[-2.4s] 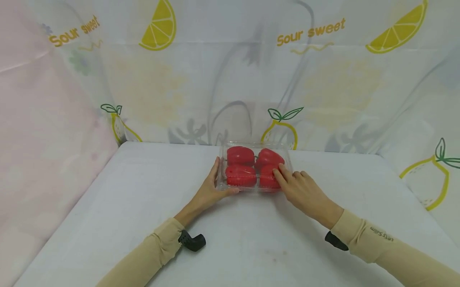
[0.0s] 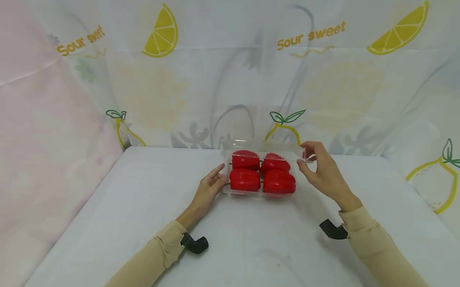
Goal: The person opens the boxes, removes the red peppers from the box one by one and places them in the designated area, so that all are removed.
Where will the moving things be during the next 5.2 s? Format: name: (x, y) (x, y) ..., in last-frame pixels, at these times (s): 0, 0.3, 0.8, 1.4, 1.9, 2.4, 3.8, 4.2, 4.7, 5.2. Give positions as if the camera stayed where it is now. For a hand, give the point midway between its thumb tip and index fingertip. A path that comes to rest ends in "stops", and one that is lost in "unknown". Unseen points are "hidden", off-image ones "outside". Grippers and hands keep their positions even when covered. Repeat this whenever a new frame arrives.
clear plastic clamshell box: (263, 167) (262, 165) (262, 162) (260, 157) stops
right hand: (298, 156) (297, 146) (296, 139) (289, 142) (288, 149) (286, 158) (271, 186) (272, 186) (272, 185) (272, 183)

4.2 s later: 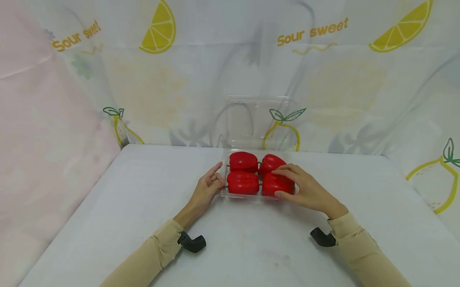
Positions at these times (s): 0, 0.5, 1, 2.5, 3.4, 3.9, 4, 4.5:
red bell pepper: (278, 185) (278, 184) (278, 184) (280, 181) (281, 175) (283, 170) (284, 168) (289, 163)
right hand: (271, 186) (271, 184) (271, 182) (275, 177) (281, 173) (286, 167) (287, 166) (293, 161)

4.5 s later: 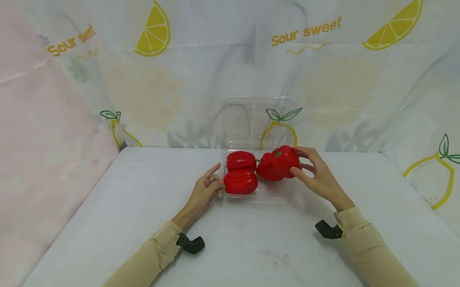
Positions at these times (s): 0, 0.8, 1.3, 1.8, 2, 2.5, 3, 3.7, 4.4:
red bell pepper: (285, 162) (295, 155) (302, 152) (306, 153) stops
right hand: (290, 160) (301, 152) (308, 148) (312, 150) (313, 151) (312, 152) (311, 153) (311, 157) (315, 158)

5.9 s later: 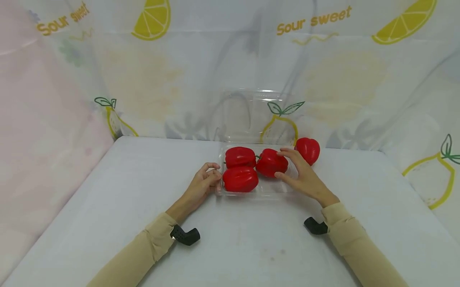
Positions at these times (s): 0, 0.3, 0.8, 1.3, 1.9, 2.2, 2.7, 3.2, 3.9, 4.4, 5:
red bell pepper: (272, 163) (272, 163) (272, 162) (271, 165) (271, 165) (272, 164) (275, 161) (277, 159) (282, 153) (287, 148) (300, 144)
right hand: (273, 166) (272, 167) (271, 167) (271, 167) (271, 167) (272, 166) (274, 164) (278, 161) (284, 153) (292, 147) (308, 141)

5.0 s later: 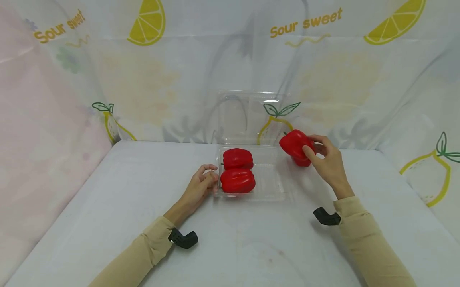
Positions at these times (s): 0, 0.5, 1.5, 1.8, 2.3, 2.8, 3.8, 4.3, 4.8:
red bell pepper: (297, 144) (307, 139) (319, 140) (323, 140) (328, 141) (330, 144) (328, 152) stops
right hand: (304, 142) (314, 138) (328, 139) (332, 140) (336, 141) (339, 144) (335, 152) (336, 154) (338, 156)

